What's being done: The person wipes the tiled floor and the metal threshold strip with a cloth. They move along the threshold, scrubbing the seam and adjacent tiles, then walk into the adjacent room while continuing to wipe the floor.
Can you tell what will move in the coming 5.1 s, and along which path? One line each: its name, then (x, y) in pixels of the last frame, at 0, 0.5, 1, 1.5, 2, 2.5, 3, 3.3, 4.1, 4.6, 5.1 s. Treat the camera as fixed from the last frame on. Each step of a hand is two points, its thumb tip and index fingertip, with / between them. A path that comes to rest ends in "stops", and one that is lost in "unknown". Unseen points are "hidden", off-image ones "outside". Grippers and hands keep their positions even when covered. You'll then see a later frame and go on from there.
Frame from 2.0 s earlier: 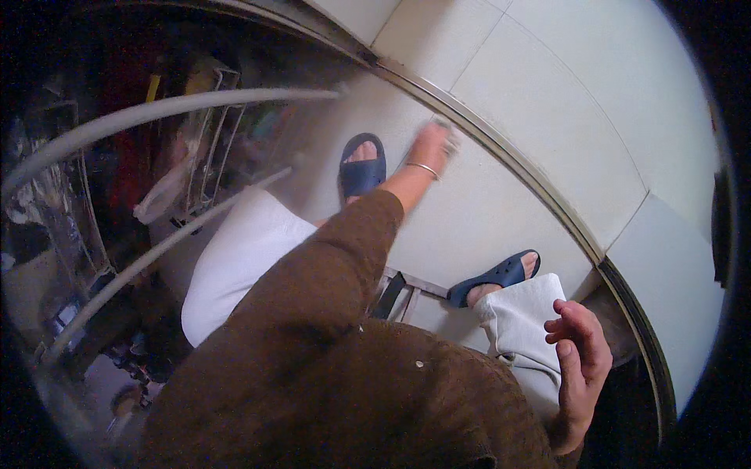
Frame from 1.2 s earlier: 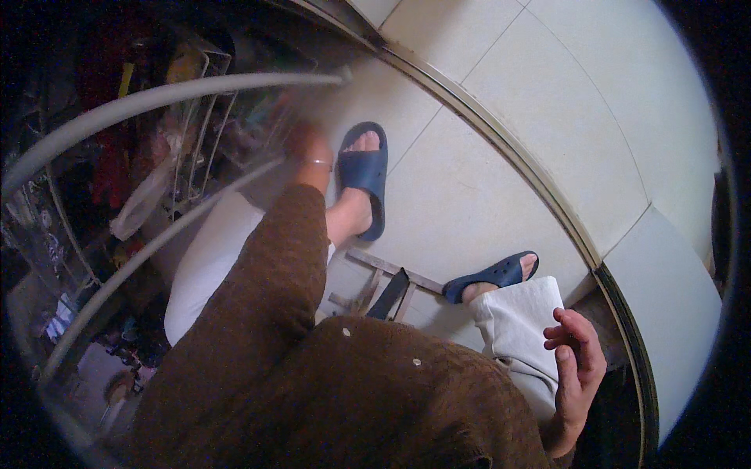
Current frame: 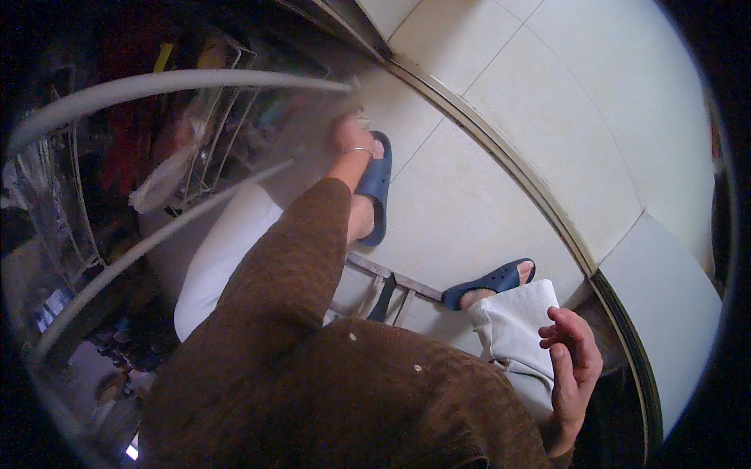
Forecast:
grey-beige cleaning cloth: (356, 121) (453, 186) (361, 81) (368, 72) (438, 159) (401, 66) (491, 152) (494, 193) (488, 202) stops
white metal storage rack with wire baskets: (158, 141) (158, 141) (158, 141) (158, 141) (158, 141) (158, 141) (158, 141) (158, 141) (124, 96) (146, 85) (165, 66)
left hand: (365, 127)/(363, 119) (463, 195)/(466, 186) (362, 88)/(347, 91) (374, 76)/(365, 68) (449, 159)/(457, 151) (409, 80)/(405, 60) (489, 153)/(489, 148) (498, 201)/(492, 183) (212, 185)/(203, 169) (218, 144)/(211, 138) (237, 114)/(228, 118)
right hand: (557, 345)/(560, 315) (553, 349)/(554, 319) (556, 359)/(557, 329) (555, 358)/(554, 329) (549, 362)/(550, 331) (554, 367)/(555, 336) (549, 362)/(552, 330) (546, 349)/(556, 326) (566, 324)/(572, 302) (561, 320)/(564, 302) (559, 319)/(562, 300)

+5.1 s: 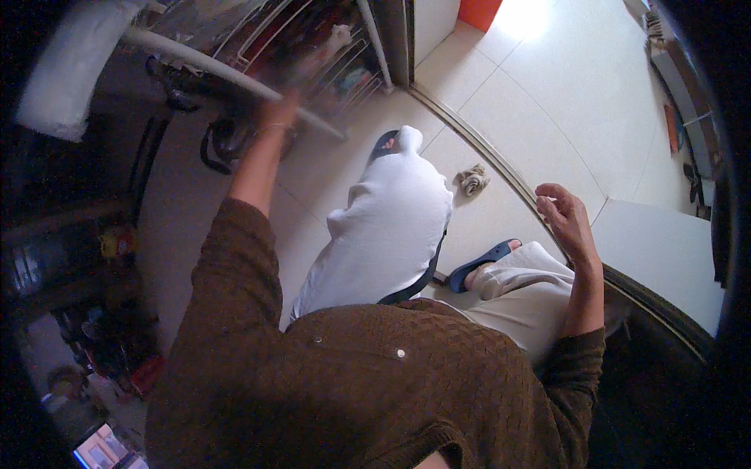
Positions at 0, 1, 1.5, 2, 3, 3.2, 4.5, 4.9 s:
grey-beige cleaning cloth: (472, 182) (472, 182) (478, 184) (405, 142) (352, 172) (331, 160) (523, 148) (503, 183)
white metal storage rack with wire baskets: (264, 35) (280, 36) stops
left hand: (298, 90)/(282, 99) (377, 136)/(376, 129) (464, 202)/(475, 202) (406, 156)/(405, 143) (356, 182)/(350, 178) (340, 177)/(335, 174) (506, 132)/(515, 118) (513, 163)/(507, 156)
right hand: (543, 200)/(540, 194) (538, 213)/(539, 202) (548, 227)/(546, 206) (545, 216)/(542, 198) (530, 212)/(530, 205) (533, 221)/(534, 215) (554, 206)/(559, 195) (493, 199)/(493, 187)

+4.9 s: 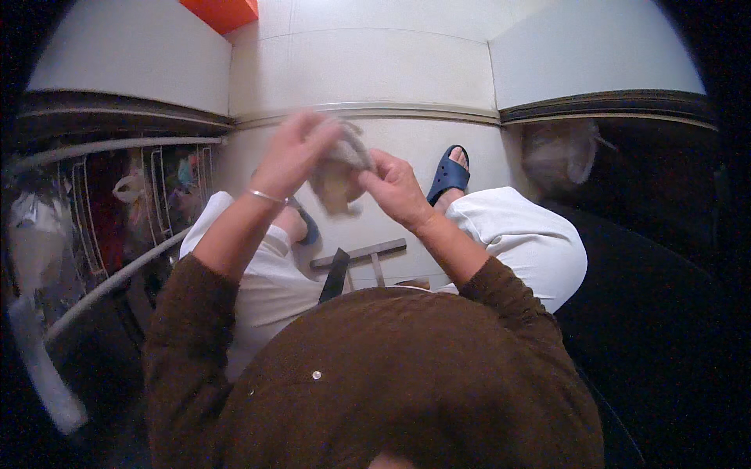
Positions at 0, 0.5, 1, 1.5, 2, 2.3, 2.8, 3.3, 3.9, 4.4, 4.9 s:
grey-beige cleaning cloth: (339, 164) (430, 99) (370, 99) (350, 100) (295, 88) (390, 102) (241, 95) (420, 118) (471, 110) (409, 82) (430, 94)
left hand: (337, 131)/(332, 124) (193, 111)/(190, 88) (153, 151)/(155, 152) (151, 164)/(156, 171) (160, 150)/(170, 152) (171, 159)/(181, 162) (150, 156)/(160, 175) (144, 185)/(162, 181) (228, 113)/(234, 112) (257, 91)/(262, 90) (256, 88)/(260, 86)
right hand: (355, 175)/(351, 159) (417, 112)/(420, 108) (384, 116)/(382, 114) (377, 114)/(374, 111) (309, 119)/(307, 117) (413, 112)/(410, 109) (253, 135)/(251, 133) (444, 121)/(445, 117) (477, 124)/(473, 121) (399, 117)/(398, 115) (428, 119)/(424, 116)

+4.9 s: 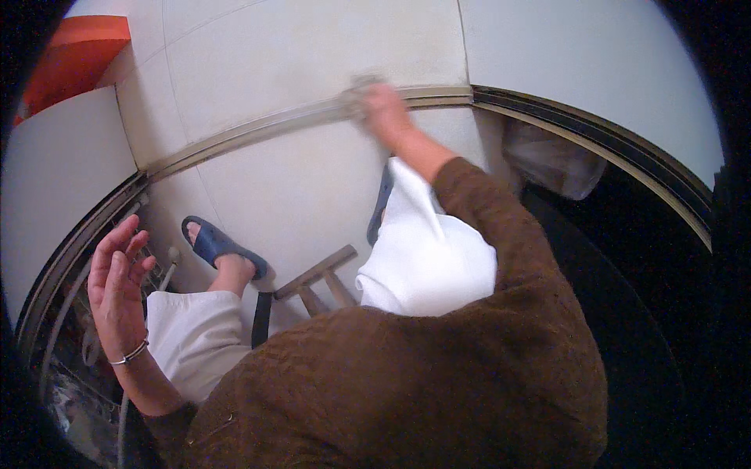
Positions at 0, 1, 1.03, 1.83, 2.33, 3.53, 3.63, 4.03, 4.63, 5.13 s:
grey-beige cleaning cloth: (364, 97) (345, 117) (342, 115) (310, 146) (384, 107) (259, 129) (286, 96) (437, 77) (421, 87) (414, 91)
left hand: (117, 253)/(122, 227) (115, 248)/(121, 224) (115, 245)/(121, 222) (131, 249)/(132, 228) (115, 280)/(114, 258) (126, 275)/(126, 249) (125, 267)/(125, 246) (126, 264)/(126, 241) stops
right hand: (374, 107)/(367, 103) (352, 121)/(348, 119) (344, 123)/(340, 120) (308, 152)/(302, 147) (399, 107)/(392, 103) (275, 133)/(269, 128) (298, 111)/(293, 105) (436, 86)/(433, 80) (418, 100)/(418, 95) (407, 101)/(406, 97)

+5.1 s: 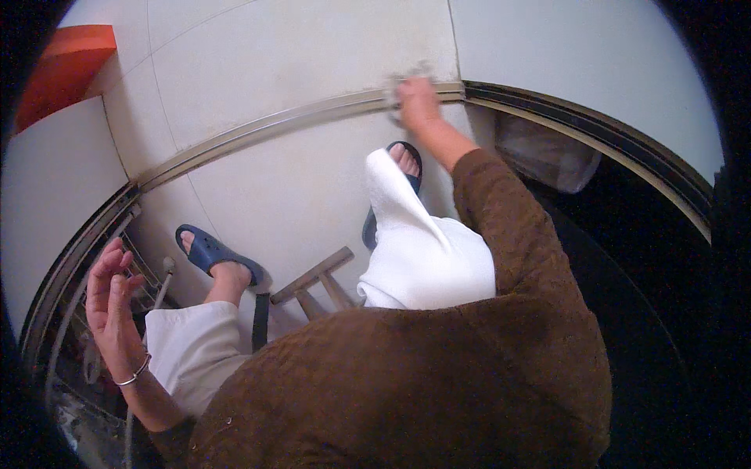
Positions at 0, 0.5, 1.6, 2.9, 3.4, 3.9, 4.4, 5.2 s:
grey-beige cleaning cloth: (407, 93) (428, 53) outside (403, 65) (321, 65) (441, 75) (480, 110) (452, 132)
left hand: (118, 276)/(116, 251) (122, 263)/(121, 242) (124, 235)/(124, 221) (119, 271)/(117, 249) (127, 266)/(126, 243) (124, 262)/(122, 240) (116, 299)/(115, 276) (124, 263)/(122, 245)
right hand: (401, 102)/(400, 98) (440, 44)/(433, 38) outside (392, 80)/(388, 75) (333, 77)/(326, 69) (441, 86)/(445, 86) (502, 137)/(501, 137) (466, 116)/(473, 115)

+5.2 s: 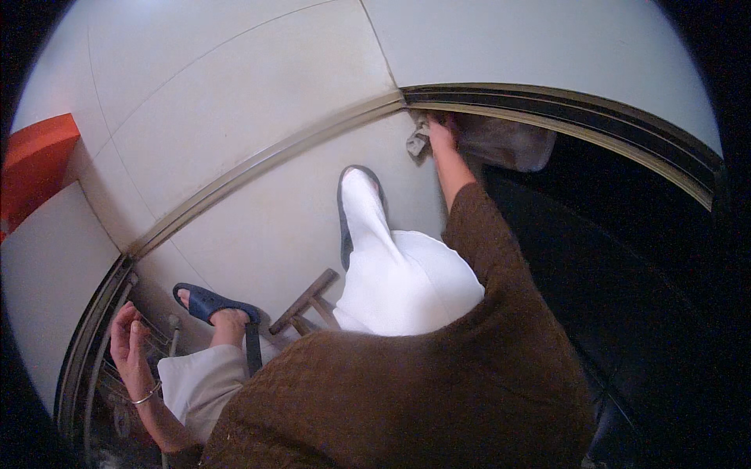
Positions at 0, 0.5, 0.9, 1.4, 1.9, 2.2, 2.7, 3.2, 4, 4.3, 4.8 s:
grey-beige cleaning cloth: (420, 136) (402, 132) (423, 140) (416, 135) (399, 144) (400, 144) (396, 144) (391, 152) (328, 154) (380, 111) (352, 130)
left hand: (134, 323)/(130, 307) (147, 300)/(144, 284) (144, 296)/(141, 281) (146, 296)/(143, 282) (149, 299)/(146, 285) (152, 301)/(149, 288) (150, 307)/(148, 293) (151, 304)/(149, 292) (150, 310)/(147, 296) (152, 318)/(147, 303) (127, 362)/(117, 343)
right hand: (430, 117)/(438, 114) (396, 136)/(387, 127) (427, 120)/(425, 112) (424, 123)/(424, 119) (410, 128)/(424, 110) (407, 131)/(421, 112) (401, 129)/(412, 114) (398, 143)/(405, 124) (340, 155)/(333, 137) (387, 120)/(377, 110) (367, 132)/(353, 122)

